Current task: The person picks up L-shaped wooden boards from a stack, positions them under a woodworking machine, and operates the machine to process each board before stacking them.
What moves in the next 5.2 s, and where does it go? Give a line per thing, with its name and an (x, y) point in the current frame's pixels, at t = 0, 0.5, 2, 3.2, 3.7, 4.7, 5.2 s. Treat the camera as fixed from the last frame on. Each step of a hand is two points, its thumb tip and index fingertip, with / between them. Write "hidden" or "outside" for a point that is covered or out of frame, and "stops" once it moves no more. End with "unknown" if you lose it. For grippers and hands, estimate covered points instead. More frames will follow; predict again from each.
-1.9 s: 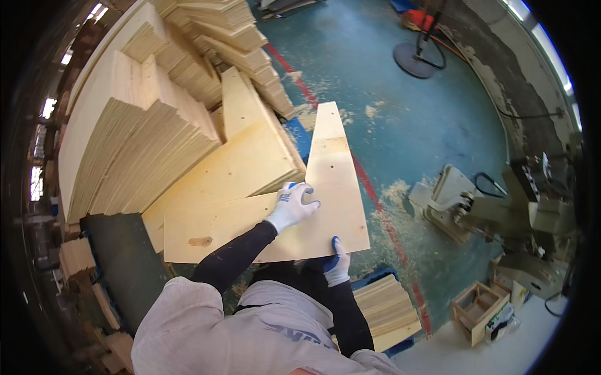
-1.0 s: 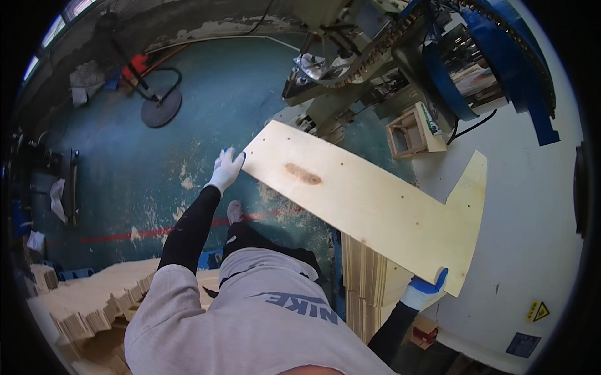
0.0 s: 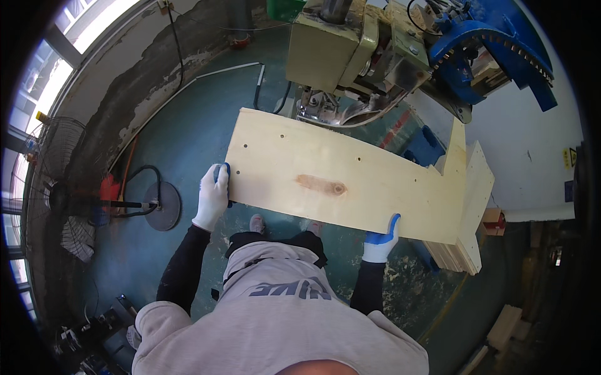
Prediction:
L-shaped plywood board with oval knot: (380, 192) (381, 185) (374, 196) (370, 227) (371, 226) (393, 207) (392, 208)
left hand: (226, 166)/(231, 175) (240, 127)/(241, 117) (244, 124)/(249, 111) (260, 133)/(262, 139) (264, 128)/(263, 137) (285, 120)/(285, 127) (280, 119)/(283, 122)
right hand: (401, 217)/(392, 204) (398, 217)/(394, 203) (391, 235)/(388, 222) (378, 274)/(381, 262) (377, 274)/(382, 262) (396, 257)/(398, 248) (396, 255)/(397, 244)

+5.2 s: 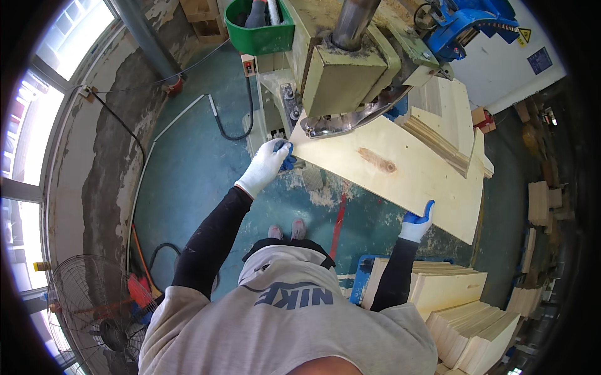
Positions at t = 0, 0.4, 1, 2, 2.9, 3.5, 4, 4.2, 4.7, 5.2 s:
L-shaped plywood board with oval knot: (418, 171) (370, 197) (352, 168) (349, 182) (284, 178) (282, 157) (283, 155) (282, 155) (288, 150) (247, 173)
left hand: (287, 145)/(287, 145) (208, 193)/(211, 185) (193, 138)/(199, 139) (202, 127)/(206, 131) (193, 175)/(206, 168) (196, 145)/(211, 139) (199, 137)/(213, 134) (233, 164)/(246, 154) (247, 152)/(248, 142) (199, 178)/(200, 162)
right hand: (433, 203)/(429, 194) (385, 222)/(376, 210) (366, 193)/(359, 182) (407, 221)/(401, 208) (354, 216)/(345, 201) (345, 197)/(339, 185) (338, 196)/(333, 185) (341, 197)/(334, 186) (400, 198)/(396, 195) (374, 212)/(368, 211)

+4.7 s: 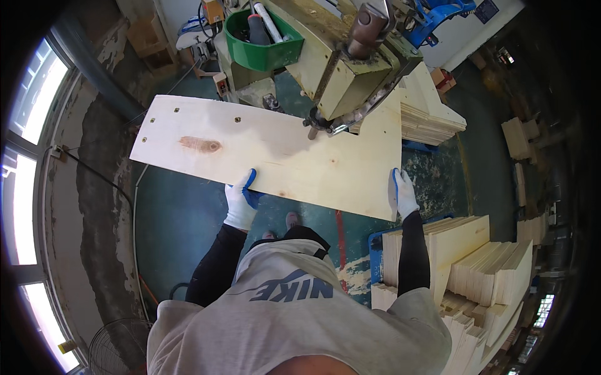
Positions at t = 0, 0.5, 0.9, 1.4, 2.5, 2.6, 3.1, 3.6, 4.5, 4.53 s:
L-shaped plywood board with oval knot: (286, 157) (259, 190) (217, 206) (210, 199) (172, 204) (158, 221) (161, 218) (156, 213) (372, 213) (385, 210)
left hand: (252, 171)/(249, 161) (213, 209)/(207, 194) (169, 230)/(168, 217) (168, 220)/(172, 209) (153, 222)/(154, 211) (139, 237)/(143, 226) (144, 236)/(146, 226) (137, 226)/(140, 214) (294, 233)/(294, 230) (309, 224)/(310, 221)
right hand: (397, 170)/(391, 169) (379, 190)/(373, 191) (337, 177)/(333, 179) (328, 178)/(323, 174) (298, 195)/(290, 190) (295, 175)/(290, 180) (289, 175)/(286, 173) (286, 176)/(282, 171) (409, 179)/(403, 179) (424, 180)/(418, 179)

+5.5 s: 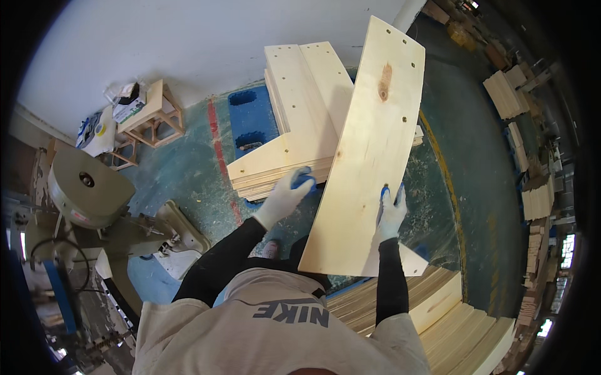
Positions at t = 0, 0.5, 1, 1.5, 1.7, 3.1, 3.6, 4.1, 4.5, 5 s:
L-shaped plywood board with oval knot: (371, 164) (353, 97) (339, 93) (332, 113) stops
L-shaped plywood board with long streaked knot: hidden hidden hidden hidden (386, 349) (318, 349) (181, 325) (200, 314) (219, 323) (171, 369)
left hand: (310, 182)/(307, 174) (296, 135)/(288, 135) (296, 132)/(273, 122) (311, 181)/(299, 179) (308, 273)/(299, 278) (303, 314)/(289, 324) (224, 320)/(209, 311) (223, 318)/(212, 302) (175, 352)/(171, 348) (154, 359)/(152, 352)
right hand: (386, 188)/(397, 178) (367, 108)/(374, 101) (346, 111)/(361, 100) (333, 123)/(331, 118) (301, 188)/(295, 187) (246, 294)/(249, 293) (182, 279)/(177, 249) (228, 280)/(226, 273) (255, 285)/(249, 280) (252, 334)/(237, 317)

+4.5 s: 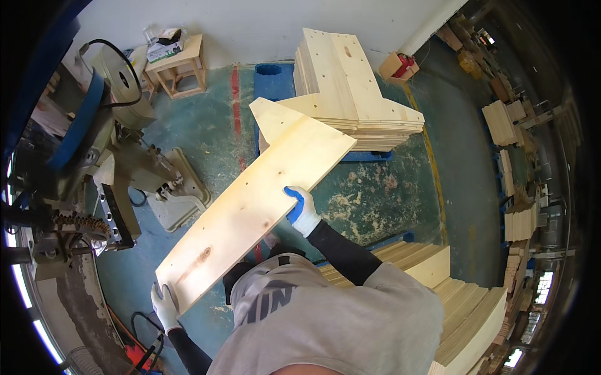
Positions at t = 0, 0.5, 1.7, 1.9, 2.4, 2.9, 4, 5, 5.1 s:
L-shaped plywood board with long streaked knot: (258, 202) (178, 261) (427, 187) (340, 272) (415, 199) (202, 289) (138, 270) (142, 263) (149, 256)
left hand: (162, 289)/(156, 286) (134, 294)/(134, 287) (184, 319)/(228, 222) (236, 285)/(262, 232) (323, 362)/(339, 307) (167, 306)/(149, 297) (108, 278)/(95, 266) (113, 284)/(109, 273) (113, 276)/(110, 264)
right hand: (287, 187)/(280, 184) (286, 228)/(267, 215) (374, 241)/(381, 232) (404, 250)/(408, 239) (381, 244)/(390, 233) (276, 250)/(271, 233) (222, 231)/(215, 219) (236, 221)/(227, 205) (243, 218)/(236, 200)

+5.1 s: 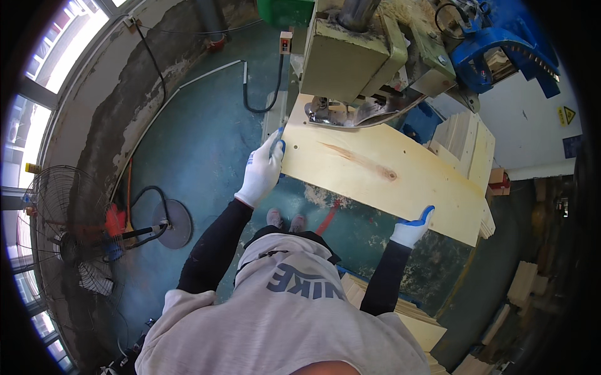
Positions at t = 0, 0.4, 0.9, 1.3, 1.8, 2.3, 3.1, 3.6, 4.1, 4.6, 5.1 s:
L-shaped plywood board with long streaked knot: (411, 180) (414, 177) (415, 176) (418, 170) (416, 165) (418, 167) (338, 182) (336, 169) stops
left hand: (280, 145)/(279, 132) (283, 139)/(284, 131) (280, 138)/(281, 132) (283, 137)/(287, 146) (287, 126)/(290, 133) (287, 124)/(291, 133) (181, 147)/(187, 152) (190, 112)/(194, 109) (201, 105)/(202, 97) (205, 93)/(208, 86) (235, 145)/(241, 139)
right hand: (433, 207)/(428, 192) (438, 207)/(432, 193) (438, 207)/(431, 192) (443, 200)/(435, 185) (438, 195)/(431, 182) (437, 197)/(431, 184) (365, 215)/(358, 198) (362, 201)/(358, 187) (388, 218)/(386, 203) (406, 237)/(403, 220) (412, 245)/(408, 229)

